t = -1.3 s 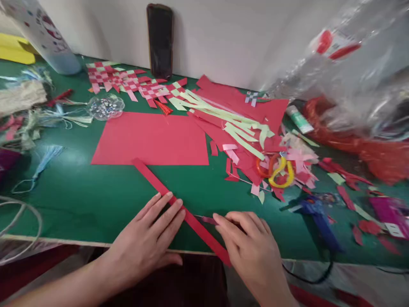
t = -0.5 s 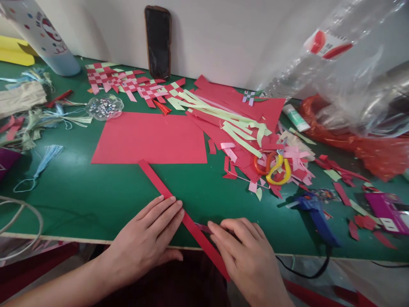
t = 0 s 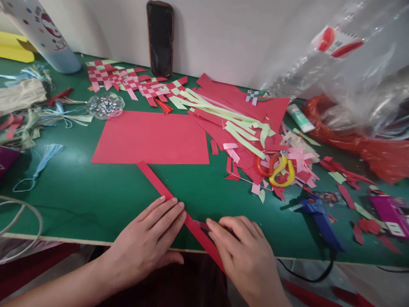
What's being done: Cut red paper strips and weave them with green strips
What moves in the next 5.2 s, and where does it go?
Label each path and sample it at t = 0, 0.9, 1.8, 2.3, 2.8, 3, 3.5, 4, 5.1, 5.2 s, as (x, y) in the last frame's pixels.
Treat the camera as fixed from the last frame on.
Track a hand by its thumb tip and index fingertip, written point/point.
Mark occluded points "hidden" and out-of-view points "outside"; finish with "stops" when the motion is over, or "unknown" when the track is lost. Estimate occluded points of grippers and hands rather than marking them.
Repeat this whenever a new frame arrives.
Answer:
folded red paper strip: (187, 219) (187, 231) (188, 228) (193, 227) (191, 225) (192, 226) (189, 224) (194, 230) (192, 229) (191, 228)
craft knife: (204, 226) (207, 235) (227, 234) (246, 264) (250, 266) (251, 266) (216, 237) (240, 227) (224, 243) (223, 243)
left hand: (186, 258)/(186, 214) (181, 261)/(177, 210) (180, 237)/(178, 208) (178, 210)/(181, 214) (177, 206)/(180, 210) (178, 207)/(180, 210) (176, 207)/(180, 209) (176, 208)/(179, 208) (176, 208)/(180, 211) (176, 208)/(180, 211)
right hand: (216, 229)/(207, 222) (222, 238)/(211, 231) (242, 242)/(234, 233) (267, 275)/(257, 265) unknown

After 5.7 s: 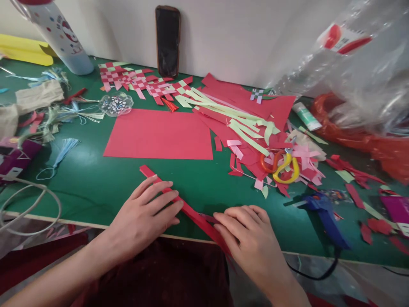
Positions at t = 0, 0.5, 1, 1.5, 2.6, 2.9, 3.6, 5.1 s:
folded red paper strip: (189, 211) (189, 213) (188, 213) (189, 213) (190, 215) (190, 215) (191, 216) (188, 220)
craft knife: (210, 219) (207, 217) (205, 215) (206, 212) (203, 215) (202, 212) (200, 206) (193, 210)
left hand: (177, 215)/(183, 204) (173, 239)/(179, 207) stops
right hand: (220, 219)/(213, 217) (216, 217)/(209, 215) (216, 215)/(209, 214) (215, 213)/(209, 211) (213, 214)/(207, 212) (212, 213)/(206, 209) (211, 207)/(204, 204) (205, 212)/(198, 207)

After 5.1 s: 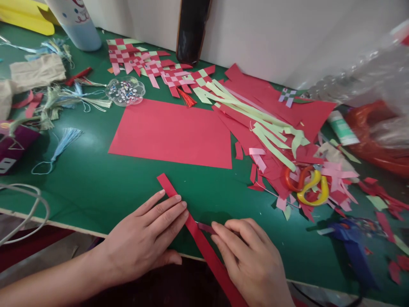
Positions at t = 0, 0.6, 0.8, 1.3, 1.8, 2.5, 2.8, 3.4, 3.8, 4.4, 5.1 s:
craft knife: (207, 228) (206, 224) (203, 223) (203, 219) (208, 231) (204, 227) (205, 224) (200, 217) (205, 223) (205, 223) (199, 221)
left hand: (185, 258)/(188, 214) (183, 254)/(186, 210) (184, 252)/(183, 207) (185, 253)/(183, 207) (182, 257)/(188, 218) (182, 252)/(183, 209) (182, 252)/(183, 209) (183, 252)/(184, 209) (183, 253)/(183, 210) stops
right hand: (221, 233)/(213, 225) (218, 228)/(212, 221) (217, 226)/(210, 220) (215, 222)/(208, 216) (221, 235)/(213, 227) (216, 232)/(210, 223) (217, 229)/(211, 221) (211, 222)/(205, 215) (216, 227)/(210, 219) (214, 231)/(209, 222) (210, 226)/(205, 218)

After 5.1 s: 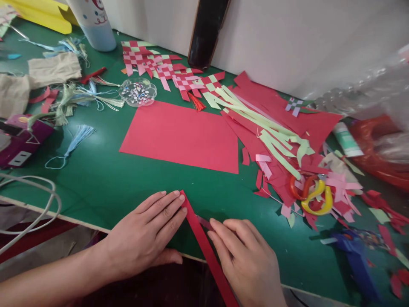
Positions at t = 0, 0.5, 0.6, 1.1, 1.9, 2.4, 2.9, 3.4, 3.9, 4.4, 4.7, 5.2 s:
folded red paper strip: (206, 247) (207, 247) (206, 246) (206, 246) (205, 245) (205, 244) (203, 243) (203, 242) (209, 254) (212, 247) (208, 234) (210, 179)
craft knife: (206, 223) (207, 219) (205, 218) (203, 215) (200, 211) (200, 209) (198, 207) (196, 203) (242, 204) (300, 260) stops
left hand: (184, 258)/(186, 210) (184, 257)/(186, 211) (184, 257)/(186, 210) (183, 255)/(186, 210) (183, 257)/(186, 211) (185, 256)/(186, 211) (184, 257)/(187, 210) (185, 256)/(187, 210) (189, 232)/(195, 209) (191, 218)/(190, 213) (189, 212)/(189, 217) (175, 180)/(182, 175)
right hand: (217, 230)/(211, 222) (217, 225)/(212, 217) (215, 224)/(210, 216) (213, 222)/(210, 214) (210, 218)/(207, 211) (209, 216)/(208, 210) (205, 212)/(205, 208) (204, 210)/(204, 206) (241, 208)/(244, 200) (217, 264)/(221, 236) (219, 241)/(217, 229) (287, 156)/(271, 152)

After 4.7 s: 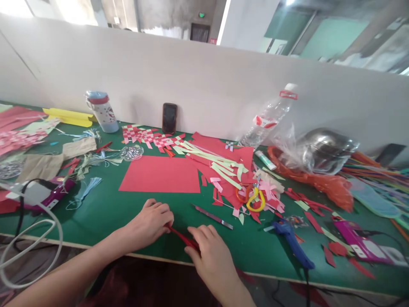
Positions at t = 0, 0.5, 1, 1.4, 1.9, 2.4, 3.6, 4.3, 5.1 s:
folded red paper strip: (182, 237) (176, 194) (168, 174) (186, 167) (198, 177) (182, 190) (148, 224) (157, 254) (156, 252)
thin red paper offcut: hidden (197, 181) hidden hidden hidden hidden (201, 156) stops
left hand: (168, 223)/(167, 227) (155, 198)/(160, 196) (141, 190)/(145, 196) (157, 189)/(163, 196) (173, 210)/(174, 209) (179, 212)/(176, 221) (171, 216)/(171, 227) (193, 226)/(190, 239) (187, 223)/(187, 239)
right hand: (191, 242)/(188, 232) (214, 173)/(210, 173) (215, 144)/(217, 140) (175, 196)/(177, 185) (175, 204)/(175, 204) (179, 210)/(178, 209) (190, 212)/(189, 208) (194, 204)/(196, 219) (190, 207)/(193, 221)

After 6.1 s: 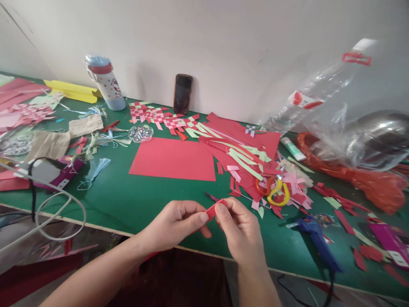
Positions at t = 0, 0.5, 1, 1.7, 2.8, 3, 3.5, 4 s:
folded red paper strip: (208, 214) (211, 217) (211, 216) (206, 225) (204, 220) (205, 221) (206, 223) (218, 212)
left hand: (211, 214)/(209, 231) (212, 217)/(211, 237) (215, 216)/(210, 236) (214, 227)/(206, 239) (208, 222)/(203, 237) (211, 221)/(206, 237) (209, 227)/(202, 242) (206, 223)/(204, 240)
right hand: (218, 204)/(218, 220) (221, 202)/(221, 216) (221, 201)/(221, 214) (236, 195)/(234, 204) (237, 199)/(228, 195) (211, 206)/(210, 216) (221, 201)/(221, 211) (206, 209)/(209, 220)

